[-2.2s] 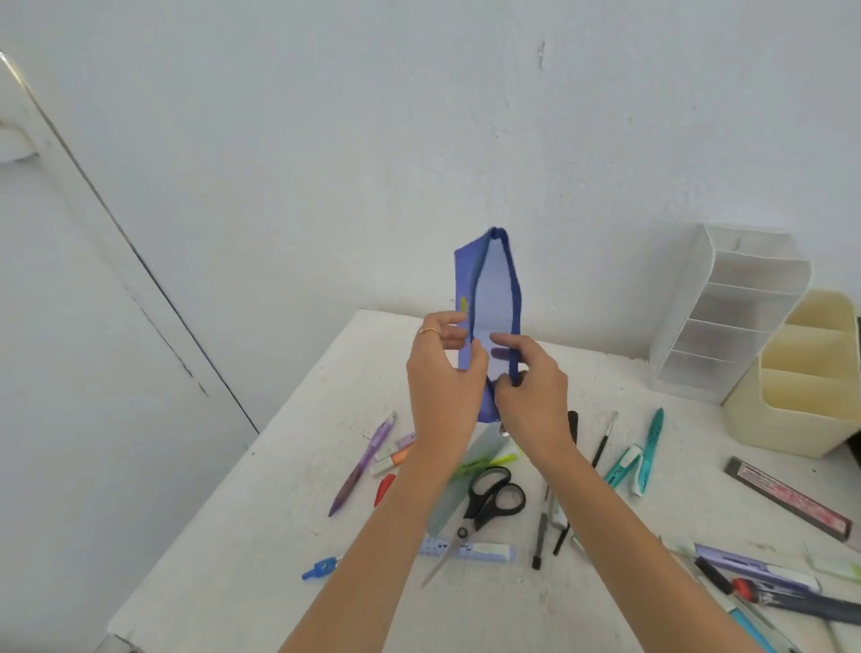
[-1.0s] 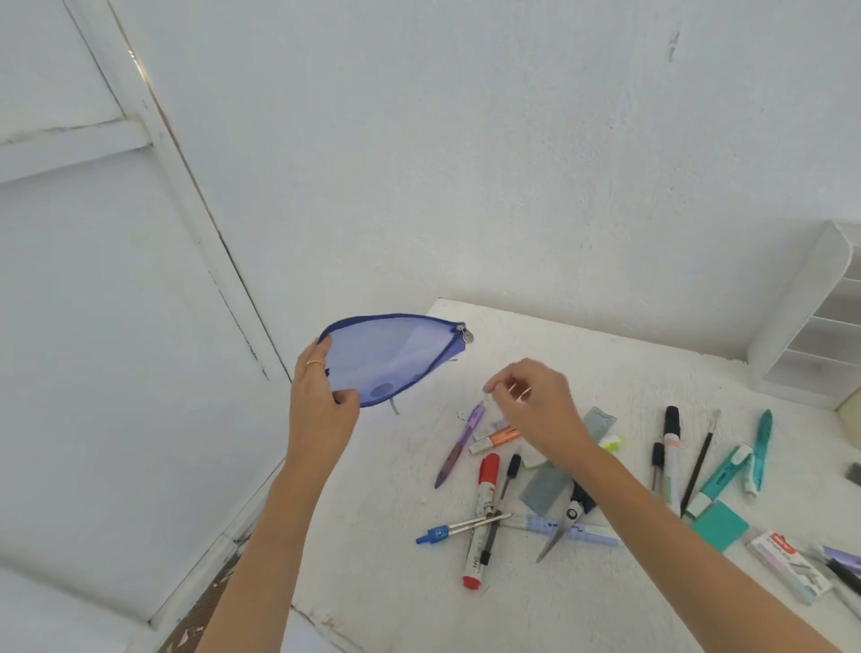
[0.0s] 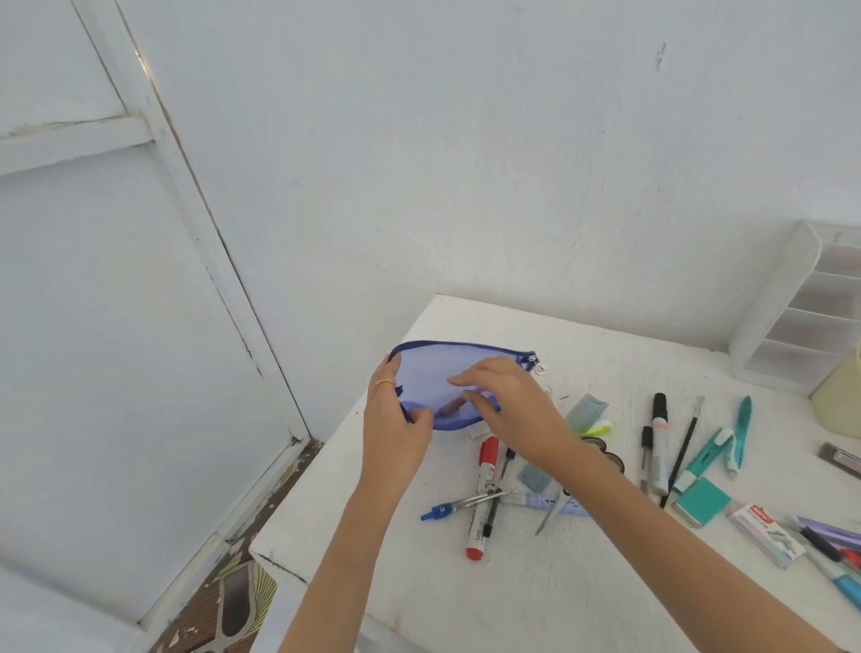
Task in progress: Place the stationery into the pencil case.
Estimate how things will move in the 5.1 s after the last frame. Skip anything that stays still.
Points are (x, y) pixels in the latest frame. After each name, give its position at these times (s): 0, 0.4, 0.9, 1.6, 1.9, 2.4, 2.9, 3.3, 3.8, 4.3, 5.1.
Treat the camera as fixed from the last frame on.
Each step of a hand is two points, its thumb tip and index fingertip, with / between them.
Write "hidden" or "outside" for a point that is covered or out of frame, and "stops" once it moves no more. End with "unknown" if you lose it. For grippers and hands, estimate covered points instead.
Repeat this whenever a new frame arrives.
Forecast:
blue mesh pencil case: (451, 381) (442, 404) (438, 408) (460, 404) (451, 391) (453, 387) (520, 394) (499, 378) (557, 382) (593, 378) (620, 380)
purple pen: (464, 400) (462, 415) (450, 424) (479, 412) (467, 397) (470, 391) (513, 405) (512, 389) (571, 395) (610, 391) (636, 391)
metal compass with blue top: (464, 504) (462, 503) (495, 411) (438, 421) (431, 408) (433, 401) hidden hidden hidden hidden hidden
translucent grey ruler: (565, 439) (565, 439) (565, 439) (565, 439) (554, 443) (584, 397) hidden hidden hidden hidden hidden
left hand: (417, 406)/(395, 356) (410, 431)/(386, 378) (405, 436)/(385, 379) (423, 425)/(406, 370) (417, 413)/(400, 361) (419, 407)/(402, 356) (482, 414)/(471, 357) (464, 391)/(448, 340) (522, 396)/(500, 346) (562, 394)/(533, 348) (590, 395)/(561, 349)
right hand: (470, 392)/(454, 384) (473, 501)/(473, 474) (522, 404)/(536, 374) (591, 386)/(569, 365) (543, 418)/(583, 404) (586, 389)/(589, 378) (553, 415)/(523, 383) (705, 440)/(673, 419) (700, 471)/(689, 463) (652, 470)/(634, 456) (730, 447)/(739, 454)

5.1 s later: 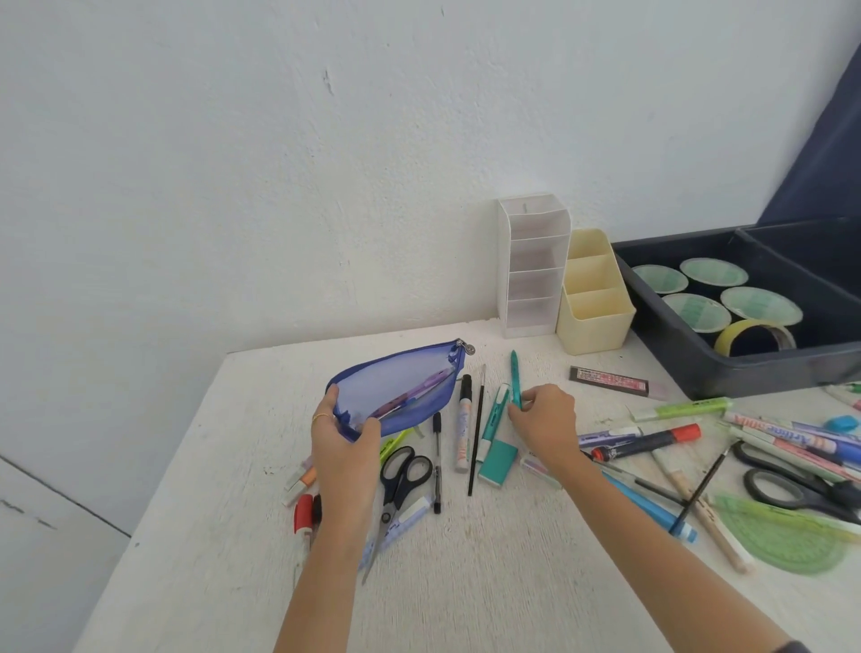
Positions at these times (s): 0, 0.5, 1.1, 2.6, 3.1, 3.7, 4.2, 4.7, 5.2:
blue mesh pencil case: (397, 389) (439, 386) (509, 394) (678, 448) (647, 435) (547, 359) (552, 369) (636, 403) (655, 408)
purple pen: (413, 393) (456, 394) (528, 395) hidden hidden hidden hidden hidden hidden
teal pen: (515, 381) (549, 304) (526, 406) (681, 466) hidden hidden hidden hidden hidden
green protractor: (788, 532) (788, 532) (788, 532) outside (678, 440) (561, 363) (564, 375) hidden hidden
flat refill case with pink label: (609, 381) (609, 381) (609, 381) (609, 381) (609, 381) (614, 380) (654, 374) (606, 411) (664, 410)
pale green highlighter: hidden hidden hidden hidden hidden (841, 446) (841, 446) (841, 446) (769, 440)
left hand: (373, 416)/(336, 380) (415, 411)/(381, 370) (477, 413)/(441, 370) (648, 469)/(607, 411) (614, 455)/(578, 402) (520, 373)/(487, 341) (522, 387)/(492, 354) (594, 415)/(574, 369) (613, 421)/(596, 375)
right hand: (510, 402)/(520, 404) (521, 344)/(526, 326) (641, 375)/(622, 370) outside (735, 428)/(687, 407) (639, 384)/(632, 377) (660, 364)/(662, 352) (627, 430)/(609, 375) (800, 440)/(783, 418)

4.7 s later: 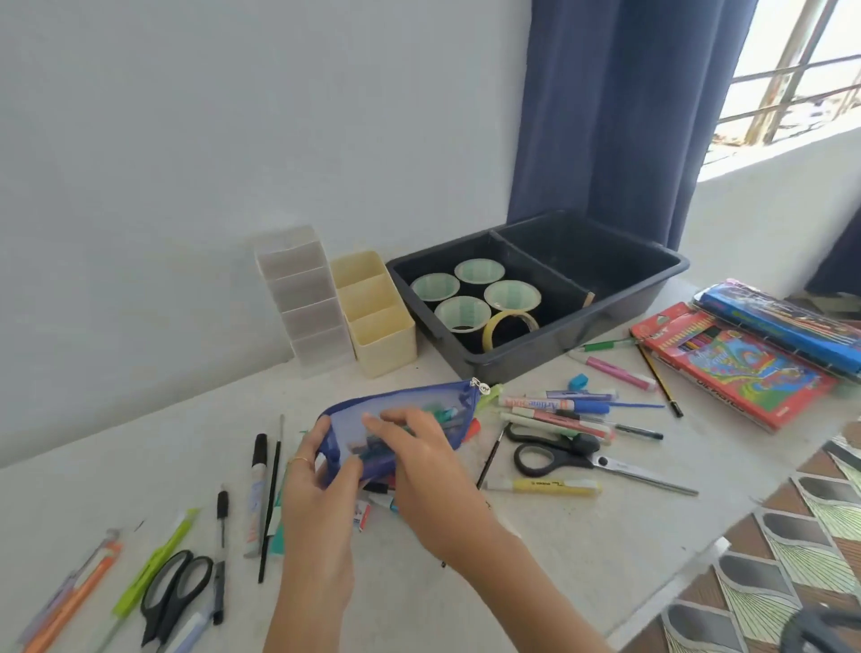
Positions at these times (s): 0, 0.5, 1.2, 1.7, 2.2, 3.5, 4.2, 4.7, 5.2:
blue mesh pencil case: (397, 428) (414, 428) (464, 422) (495, 424) (507, 423) (502, 418) (542, 418) (567, 390) (567, 380)
flat refill case with pink label: (370, 446) (423, 425) (472, 421) hidden hidden hidden hidden hidden hidden
pale green highlighter: (538, 424) (522, 419) (569, 336) (497, 431) (507, 436) (507, 421) (545, 405) (571, 395) (569, 383)
small black eraser: (585, 443) (585, 443) (585, 443) (592, 457) (599, 470) (513, 428) (568, 417) (580, 396) (582, 382)
small blue sharpener: (579, 382) (579, 382) (579, 382) (579, 382) (579, 382) (581, 379) (528, 418) (548, 394) (551, 381)
left hand: (357, 455)/(334, 411) (375, 454)/(357, 410) (421, 442)/(404, 401) (458, 443)/(439, 390) (457, 442)/(452, 402) (466, 452)/(460, 413) (512, 444)/(509, 403) (533, 432)/(526, 383) (529, 420)/(529, 372)
right hand: (390, 460)/(365, 409) (541, 412)/(531, 394) (575, 326)/(628, 277) (539, 399)/(532, 392) (558, 463)/(578, 461) (569, 376)/(572, 361) (573, 380)/(560, 380) (627, 339)/(609, 331) (606, 354)/(590, 344)

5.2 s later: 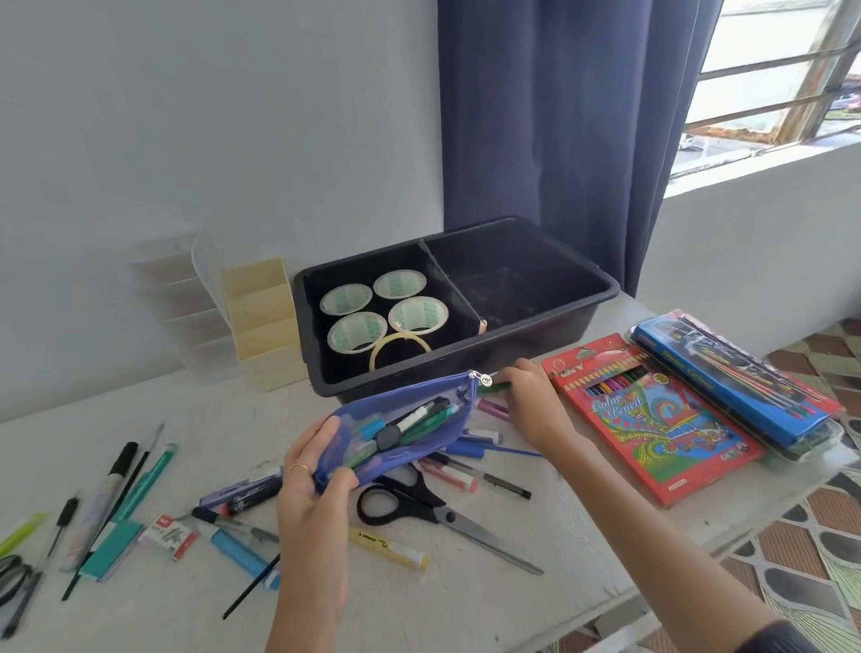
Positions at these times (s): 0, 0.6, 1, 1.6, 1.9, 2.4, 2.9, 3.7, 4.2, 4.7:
blue mesh pencil case: (397, 427) (281, 477) (333, 490) (432, 459) (426, 457) (405, 449) (417, 451) (378, 476) (440, 484) (480, 467)
pale green highlighter: (390, 432) (273, 481) (334, 472) (425, 460) (423, 463) hidden hidden hidden hidden hidden
small black eraser: (387, 436) (265, 493) (325, 485) (423, 472) (416, 476) hidden hidden hidden hidden hidden
small blue sharpener: (371, 428) (250, 485) (316, 487) (410, 455) (407, 459) (404, 456) (400, 457) hidden hidden hidden
green pen: (499, 386) (374, 474) (347, 494) (457, 463) (452, 466) (434, 464) (438, 464) hidden hidden hidden
yellow and black pencil: (552, 429) (552, 429) (552, 429) (552, 429) (542, 428) (390, 389) (419, 462) (410, 481) (404, 495) (461, 453)
left hand: (345, 469)/(339, 417) (226, 534)/(198, 484) (292, 527)/(276, 473) (377, 487)/(378, 434) (364, 476)/(372, 432) (355, 463)/(364, 426) (342, 449)/(338, 413) (464, 440)/(465, 425) (339, 436)/(352, 427) (377, 448)/(375, 446)
right hand: (503, 390)/(492, 377) (402, 483)/(373, 463) (359, 492)/(344, 471) (564, 425)/(557, 422) (533, 436)/(547, 446) (426, 413)/(400, 393) (505, 430)/(487, 402) (485, 475)/(482, 463) (522, 468)/(520, 460) (599, 444)/(590, 439)

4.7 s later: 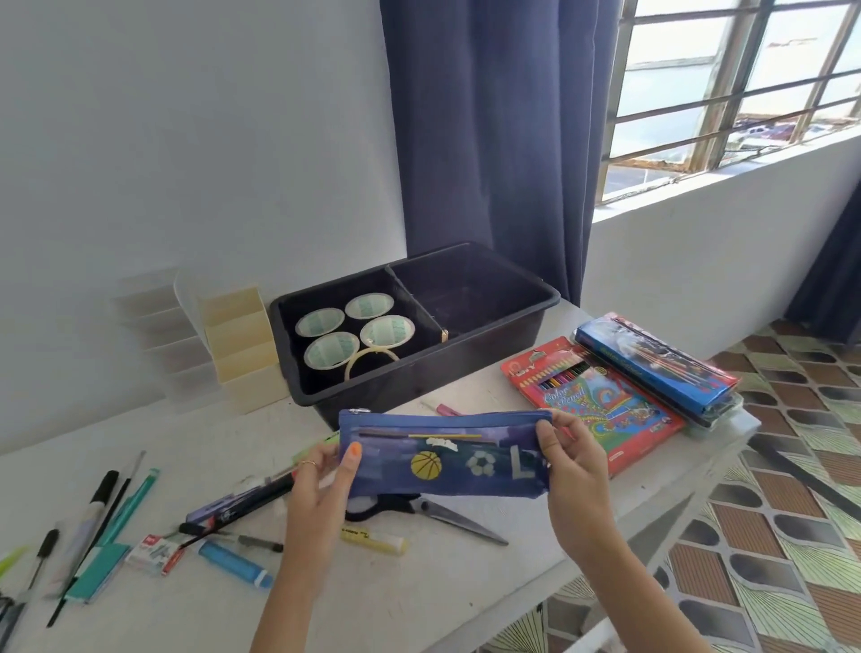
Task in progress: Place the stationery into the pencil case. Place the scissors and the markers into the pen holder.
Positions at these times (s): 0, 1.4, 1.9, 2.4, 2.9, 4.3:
blue mesh pencil case: (447, 454) (601, 390) (603, 383) stops
large black-handled scissors: (418, 505) (418, 505) (418, 505) (418, 505) (354, 539) outside
left hand: (355, 442)/(353, 444) (588, 377)/(589, 350) (538, 375)/(544, 362) (399, 486)/(412, 461) (295, 538)/(306, 516) outside
right hand: (544, 422)/(536, 419) (586, 422)/(602, 395) (548, 398)/(548, 376) (456, 480)/(446, 475) (389, 513)/(377, 488) (97, 444)/(109, 457)

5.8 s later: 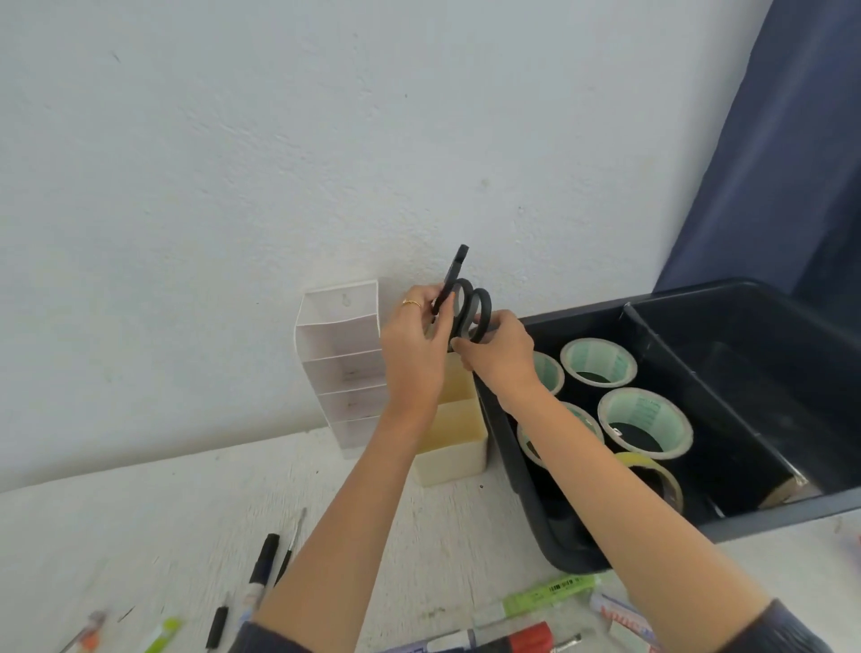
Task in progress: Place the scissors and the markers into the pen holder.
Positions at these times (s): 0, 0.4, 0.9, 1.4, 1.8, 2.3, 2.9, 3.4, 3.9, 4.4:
small black-handled scissors: (445, 289) (445, 327) (433, 337) stops
black marker with red cap: (504, 645) (504, 645) (504, 645) (504, 645) outside (507, 607) (411, 393) (435, 370) (433, 391) (421, 414)
white marker with blue cap: (630, 618) (630, 618) (630, 618) (630, 618) (668, 614) (608, 619) (508, 401) (462, 370) (450, 388) (438, 413)
left hand: (448, 299)/(447, 294) (447, 341)/(452, 331) (469, 395)/(464, 359) (557, 572)/(579, 584) (555, 649)/(542, 601) (539, 604)/(527, 559) (432, 390)/(422, 370) (441, 371)/(443, 353) (433, 413)/(432, 366) (274, 542)/(276, 494)
right hand: (454, 340)/(473, 325) (467, 354)/(461, 338) (515, 391)/(506, 368) (609, 566)/(589, 570) (668, 638)/(654, 594) (594, 643)/(583, 609) (509, 406)/(521, 381) (450, 379)/(451, 362) (457, 398)/(457, 356) (337, 512)/(319, 495)

